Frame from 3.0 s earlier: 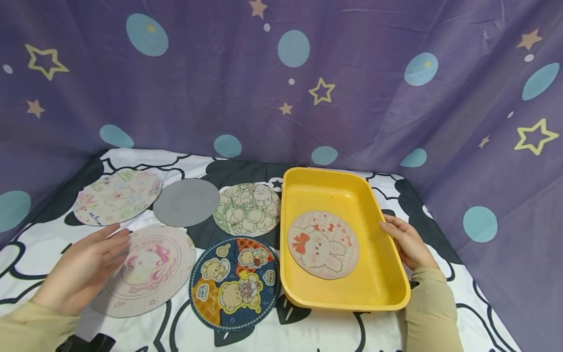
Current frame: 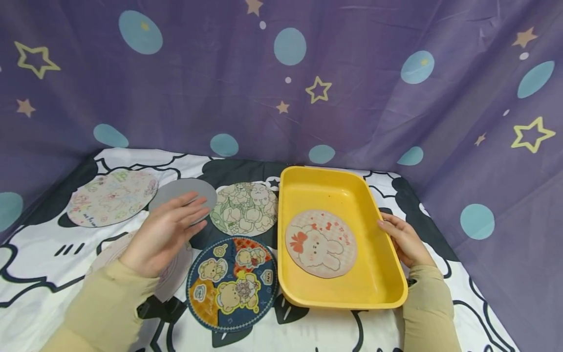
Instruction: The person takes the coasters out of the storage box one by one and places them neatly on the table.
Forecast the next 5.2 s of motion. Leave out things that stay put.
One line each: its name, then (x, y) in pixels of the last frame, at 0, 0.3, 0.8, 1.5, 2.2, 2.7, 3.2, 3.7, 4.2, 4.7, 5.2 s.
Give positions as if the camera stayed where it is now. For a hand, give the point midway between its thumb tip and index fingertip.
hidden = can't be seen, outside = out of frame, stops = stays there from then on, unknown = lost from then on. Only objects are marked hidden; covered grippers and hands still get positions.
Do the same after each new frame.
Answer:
left hand: (192, 197) (201, 196) (215, 195) (236, 196) (257, 190) (272, 189) (285, 189) (294, 195) (296, 195) (299, 194) (302, 197)

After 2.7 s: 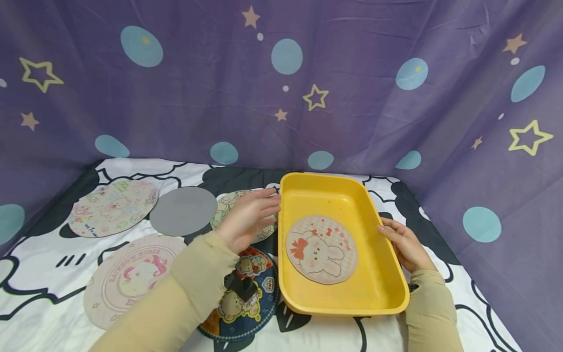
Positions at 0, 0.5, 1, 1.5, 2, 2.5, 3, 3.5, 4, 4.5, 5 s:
left hand: (272, 195) (285, 195) (294, 200) (295, 200) (298, 199) (302, 202) (301, 204) (302, 208) (299, 207) (302, 210) (306, 220)

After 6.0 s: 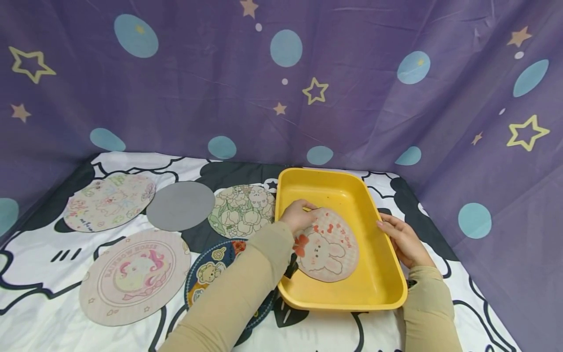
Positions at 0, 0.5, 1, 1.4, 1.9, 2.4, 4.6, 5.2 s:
round pink bunny coaster: (325, 244) (326, 246) (332, 254) (335, 258) (335, 256) (336, 254) (342, 222) (333, 218)
left hand: (312, 211) (310, 220) (315, 235) (315, 240) (318, 237) (320, 232) (315, 203) (305, 199)

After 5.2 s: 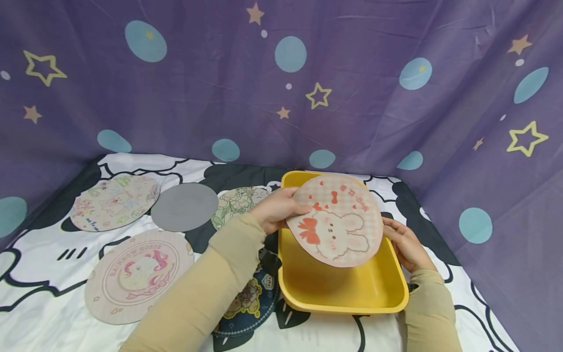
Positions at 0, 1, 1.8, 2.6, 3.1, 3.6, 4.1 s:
round pink bunny coaster: (335, 220) (305, 214) (279, 216) (259, 218) (244, 218) (227, 217) hidden
left hand: (307, 201) (277, 197) (253, 201) (232, 207) (216, 208) (200, 209) unknown

